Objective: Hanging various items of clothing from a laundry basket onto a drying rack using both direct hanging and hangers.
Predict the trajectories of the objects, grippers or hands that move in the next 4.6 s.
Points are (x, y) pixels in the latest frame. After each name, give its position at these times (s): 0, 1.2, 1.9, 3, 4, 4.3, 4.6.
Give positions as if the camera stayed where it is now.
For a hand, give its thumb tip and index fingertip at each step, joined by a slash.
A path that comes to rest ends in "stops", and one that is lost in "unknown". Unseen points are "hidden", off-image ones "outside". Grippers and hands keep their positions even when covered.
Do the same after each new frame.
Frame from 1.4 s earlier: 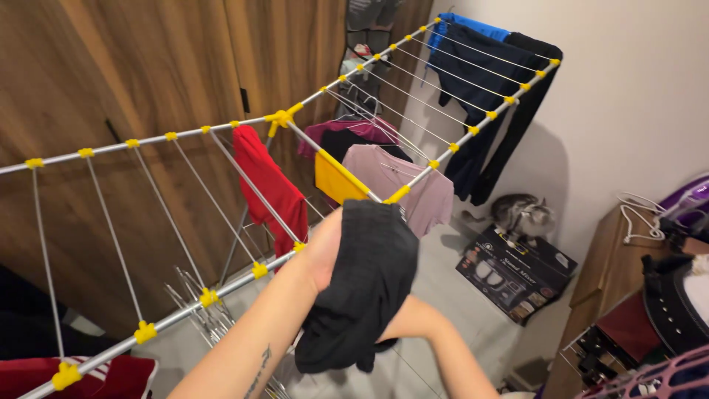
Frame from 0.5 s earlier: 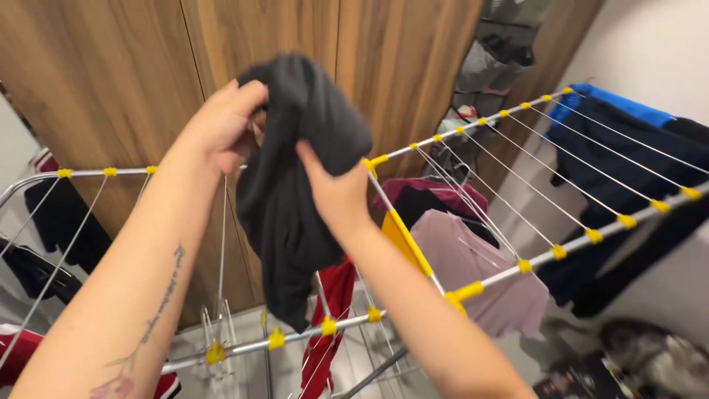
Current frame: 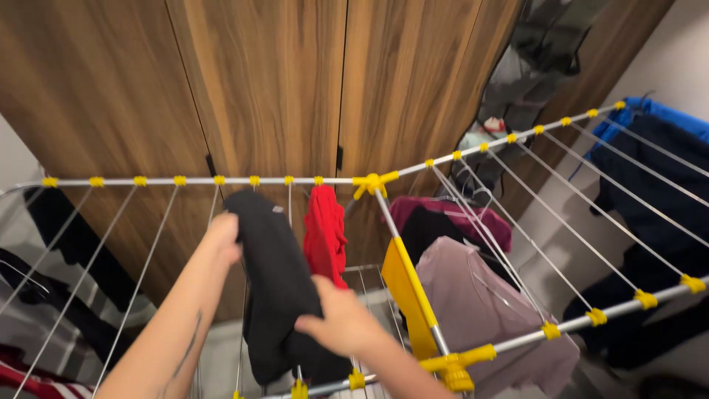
black shorts: (279, 290) (234, 205) (297, 245) (288, 229) (295, 242) (285, 231) (288, 233)
left hand: (249, 207)/(259, 205) (222, 134)/(230, 131) (288, 203)/(290, 187) (276, 225)/(282, 226) (306, 201)/(307, 200) (296, 178)/(295, 172) (281, 199)/(284, 178)
right hand: (297, 332)/(305, 288) (279, 289)/(258, 243) (313, 299)/(297, 276) (274, 288)/(287, 264) (294, 280)/(304, 266) (275, 299)/(301, 279) (278, 300)/(305, 316)

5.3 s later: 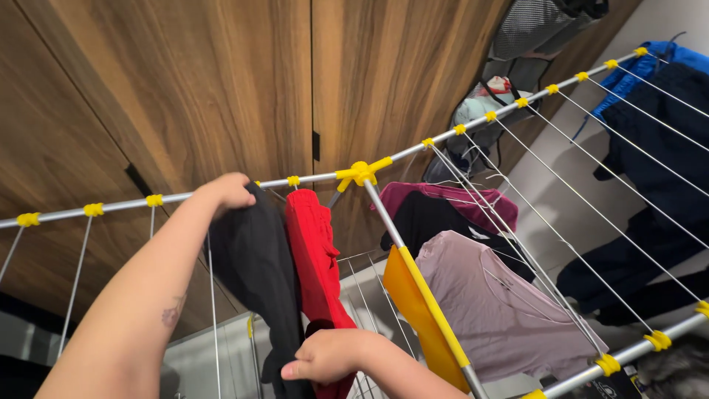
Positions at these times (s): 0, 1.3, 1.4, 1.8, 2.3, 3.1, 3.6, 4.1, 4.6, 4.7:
black shorts: (260, 272) (274, 295) stops
left hand: (251, 203)/(249, 192) (439, 370)/(423, 341) outside unknown
right hand: (285, 377)/(313, 381) outside outside unknown

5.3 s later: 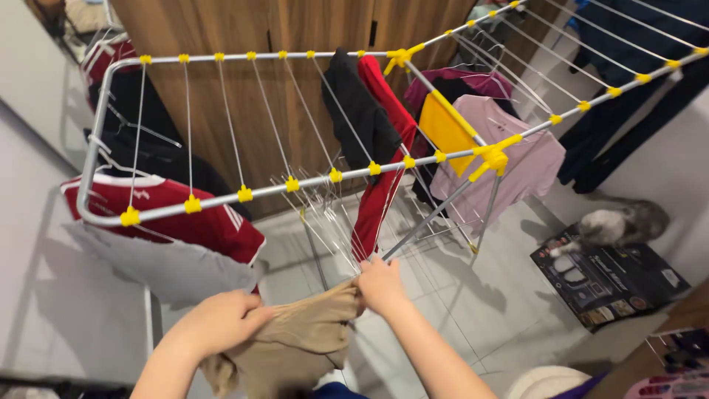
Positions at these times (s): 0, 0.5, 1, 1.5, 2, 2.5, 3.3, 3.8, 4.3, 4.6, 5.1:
beige shirt: (294, 344) (293, 313) (316, 285) (331, 294) (344, 328) (320, 342) (121, 181) (122, 201) (153, 185) (184, 233) outside
wire clothes hanger: hidden hidden hidden (417, 212) (509, 376) (351, 322) (204, 215) (155, 194) (177, 198) (220, 194) (156, 320)
left hand: (269, 318)/(263, 312) (226, 326)/(227, 286) (295, 280)/(314, 243) (293, 282)/(322, 255) (335, 301)/(367, 278) (308, 301)/(346, 296) (193, 327)/(187, 302) (194, 258)/(195, 219) (235, 237)/(246, 201) (241, 365)/(242, 352) (137, 359)/(127, 343)
right hand: (360, 300)/(360, 287) (355, 305)/(360, 298) (379, 198)/(399, 186) (402, 201)/(402, 195) (463, 327)/(453, 314) (348, 322)/(337, 325) (247, 228)/(228, 249) (161, 200)/(141, 215) (185, 208)/(165, 226) (231, 180)/(213, 192) (133, 297)/(137, 314)

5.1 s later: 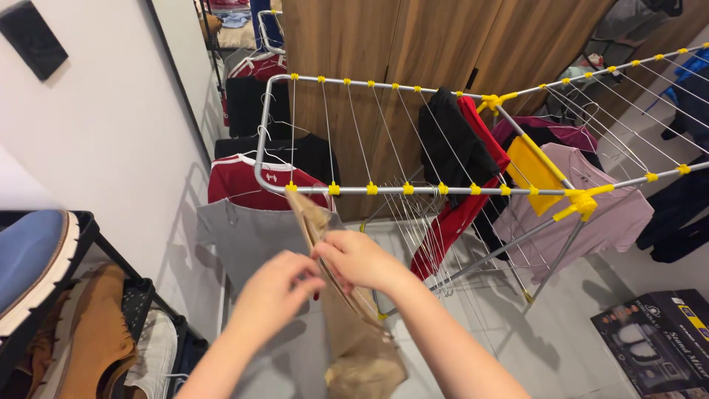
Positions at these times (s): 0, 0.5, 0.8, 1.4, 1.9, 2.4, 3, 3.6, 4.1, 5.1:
beige shirt: (354, 321) (308, 338) (303, 331) (352, 307) (357, 215) (345, 189) (280, 202) (282, 186) (285, 205) hidden
wire clothes hanger: (330, 260) (317, 262) (318, 266) (360, 262) (360, 199) (324, 188) (287, 186) (286, 169) (298, 184) hidden
left hand: (318, 284)/(310, 271) (230, 294)/(224, 282) (269, 316)/(258, 282) (324, 256)/(330, 231) (302, 234)/(305, 237) (316, 236)/(320, 229) (313, 244)/(316, 231) (314, 235)/(321, 222) (315, 231)/(314, 230) (613, 329)/(604, 319)
right hand: (321, 239)/(316, 253) (332, 251)/(339, 266) (329, 263)/(322, 275) (361, 255)/(356, 248) (359, 203)/(357, 195) (321, 198)/(332, 177) (292, 206)/(294, 171) (290, 186)/(297, 152) (307, 203)/(315, 186) (643, 311)/(639, 287)

